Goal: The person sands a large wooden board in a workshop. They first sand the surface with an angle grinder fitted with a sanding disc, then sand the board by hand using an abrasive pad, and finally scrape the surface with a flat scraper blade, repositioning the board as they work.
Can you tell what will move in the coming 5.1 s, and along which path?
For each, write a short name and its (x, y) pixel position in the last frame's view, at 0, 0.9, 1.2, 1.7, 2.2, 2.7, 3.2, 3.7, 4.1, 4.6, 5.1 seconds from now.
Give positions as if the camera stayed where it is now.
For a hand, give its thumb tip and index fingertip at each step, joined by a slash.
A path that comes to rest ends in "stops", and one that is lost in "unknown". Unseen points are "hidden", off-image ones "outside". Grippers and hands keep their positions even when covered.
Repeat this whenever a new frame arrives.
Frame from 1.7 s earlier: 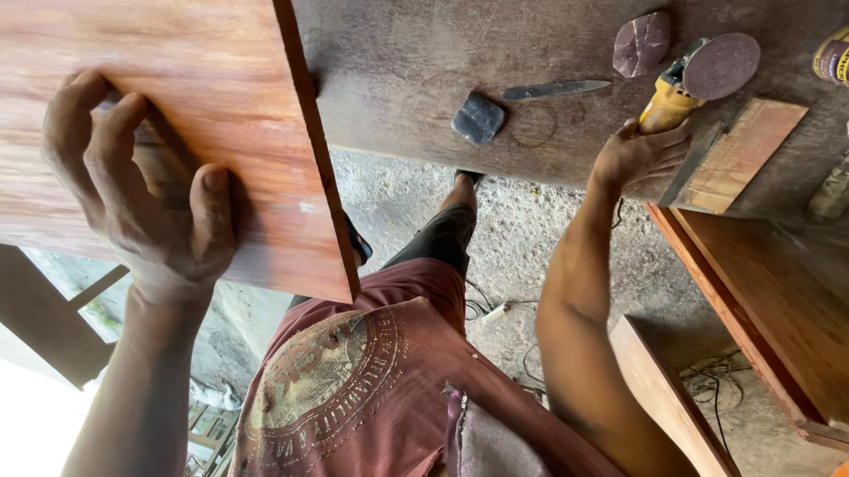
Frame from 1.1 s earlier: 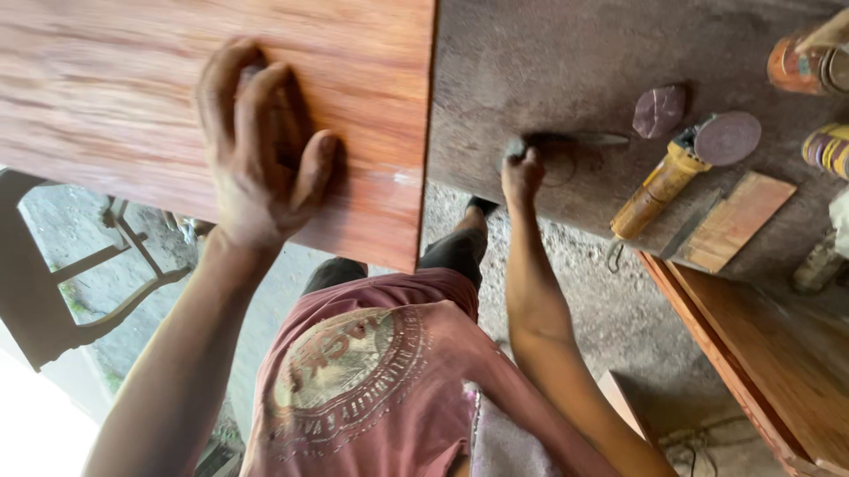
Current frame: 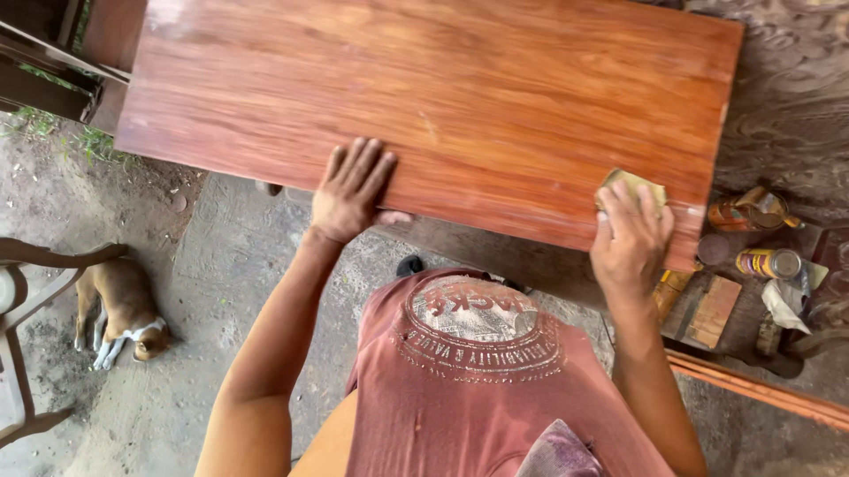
folded dark sandpaper with yellow backing: (631, 193) (387, 228) (257, 101) (603, 120) (640, 166) (634, 156) (685, 149) (539, 9) (536, 2) stops
purple sanding pad with white backing: (663, 241) (663, 241) (663, 241) (663, 241) (663, 241) (672, 239) (662, 295) (685, 271) (662, 258) (684, 268) (677, 260)
left hand: (414, 218)/(393, 152) (429, 208)/(449, 188) (284, 102)/(291, 81) (449, 174)/(465, 149) (503, 186)/(521, 171) (505, 188)/(526, 170) (527, 188)/(548, 167) (537, 54)/(553, 27) (534, 61)/(549, 35) (538, 56)/(556, 31) (540, 54)/(556, 26)
right hand: (597, 212)/(598, 192) (450, 194)/(457, 183) (435, 88)/(446, 69) (697, 269)/(691, 263) (646, 241)/(658, 244) (674, 227)/(683, 224) (626, 292)/(669, 277) (653, 259)/(643, 265) (639, 237)/(647, 234) (664, 245)/(682, 246) (679, 248)/(698, 246)

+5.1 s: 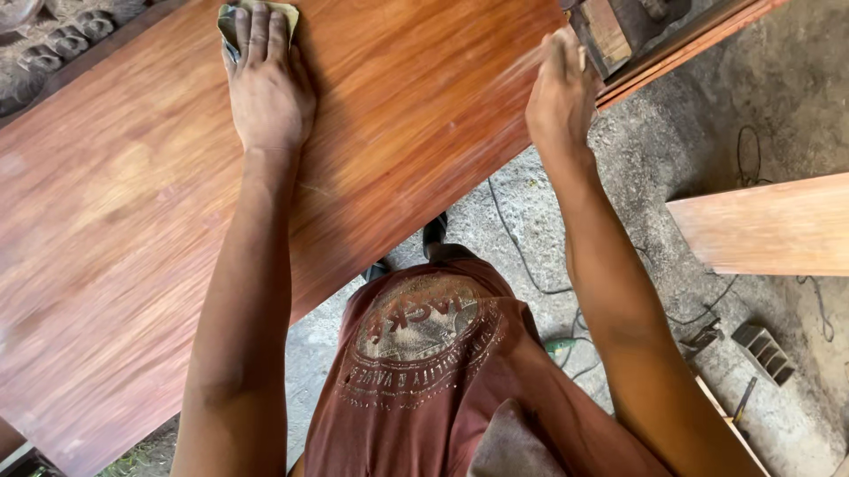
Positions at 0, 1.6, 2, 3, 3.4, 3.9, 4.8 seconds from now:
folded dark sandpaper with yellow backing: (257, 27) hidden (202, 135) (156, 78) stops
purple sanding pad with white backing: (568, 48) (337, 208) (332, 203) (205, 235) (178, 242) (138, 264) (168, 250)
right hand: (561, 39)/(570, 21) (371, 208)/(354, 186) (367, 194)/(359, 189) (185, 96)/(148, 73) (179, 91)/(145, 66) stops

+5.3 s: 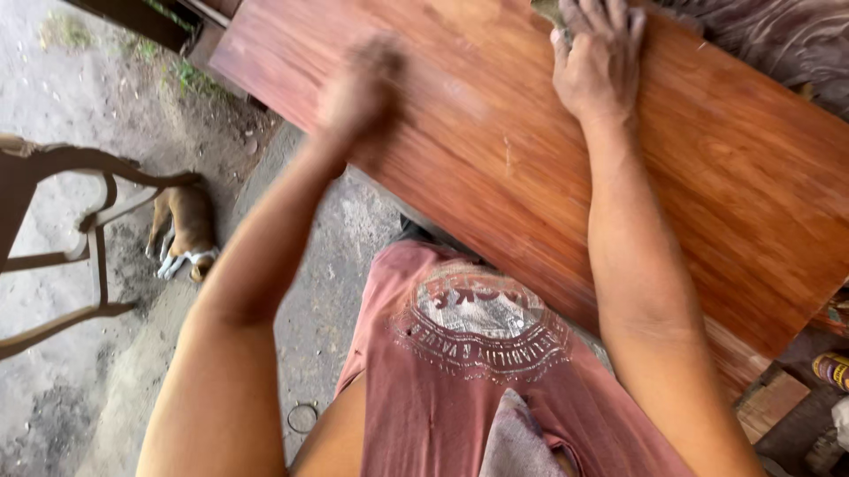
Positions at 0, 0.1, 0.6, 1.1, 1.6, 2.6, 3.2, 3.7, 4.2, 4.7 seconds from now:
folded dark sandpaper with yellow backing: (554, 11) (554, 10) (553, 12) (556, 11) (526, 1) outside outside stops
purple sanding pad with white backing: (381, 60) (394, 60) (460, 63) (443, 39) (412, 23) hidden hidden hidden outside (237, 51)
left hand: (414, 68)/(423, 32) (392, 54)/(383, 25) (460, 73)/(466, 43) (468, 48)/(464, 11) (460, 69)/(459, 55) outside outside outside outside (263, 67)/(263, 53)

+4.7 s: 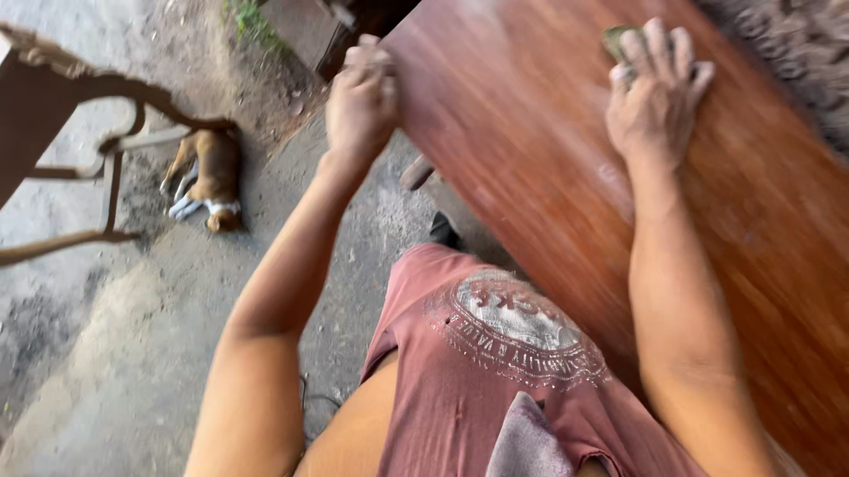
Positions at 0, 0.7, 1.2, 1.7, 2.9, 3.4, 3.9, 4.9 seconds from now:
folded dark sandpaper with yellow backing: (626, 48) (632, 44) (630, 43) (631, 44) (630, 46) (629, 46) (653, 84) (579, 114)
purple sanding pad with white backing: (373, 60) (373, 52) (399, 104) (369, 46) (381, 79) (373, 61) (349, 71) (525, 217)
large reddish wooden board: (624, 186) (624, 186) (624, 186) (624, 186) (624, 186) (624, 186) (624, 186) (593, 225)
left hand: (396, 83)/(397, 66) (396, 79)/(390, 64) (412, 91)/(406, 71) (405, 62)/(391, 41) (396, 84)/(393, 82) (404, 93)/(397, 74) (363, 92)/(367, 82) (403, 60)/(411, 54)
right hand: (618, 75)/(628, 43) (626, 65)/(631, 32) (625, 66)/(633, 31) (624, 65)/(632, 33) (631, 69)/(632, 45) (629, 73)/(628, 47) (649, 101)/(647, 86) (481, 205)/(499, 186)

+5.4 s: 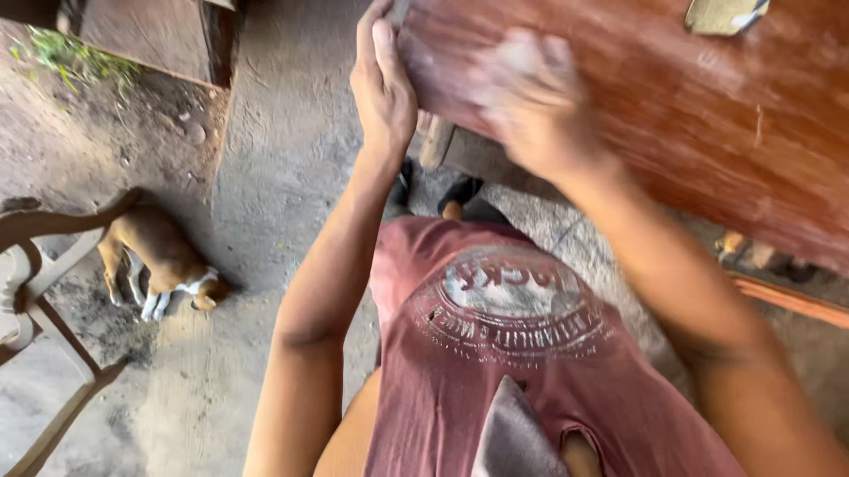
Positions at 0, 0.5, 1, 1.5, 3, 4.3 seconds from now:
purple sanding pad with white backing: (511, 69) (442, 16) (518, 78) (580, 98) (541, 91) (564, 134)
large reddish wooden board: (650, 106) (664, 81) (676, 94) (672, 91) (637, 103) hidden
left hand: (377, 27)/(385, 4) (397, 21)/outside (416, 32)/(395, 11) (418, 30)/(400, 11) (353, 77)/(331, 27) unknown
right hand: (481, 107)/(471, 83) (457, 95)/(444, 67) (517, 138)/(502, 110) (541, 140)/(525, 118) (486, 124)/(474, 101) (561, 153)/(556, 136)

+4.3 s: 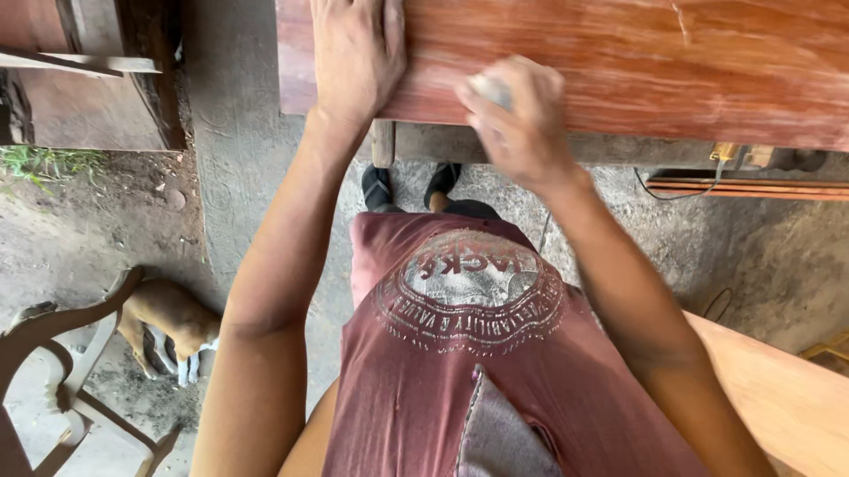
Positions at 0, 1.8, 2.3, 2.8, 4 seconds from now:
purple sanding pad with white backing: (491, 93) (540, 108) (423, 89) (494, 103) (824, 149)
large reddish wooden board: hidden hidden hidden (582, 51) (559, 49)
right hand: (494, 113)/(483, 98) (506, 108)/(501, 102) (438, 120)/(436, 112) (499, 127)/(494, 120) (801, 111)/(794, 105)

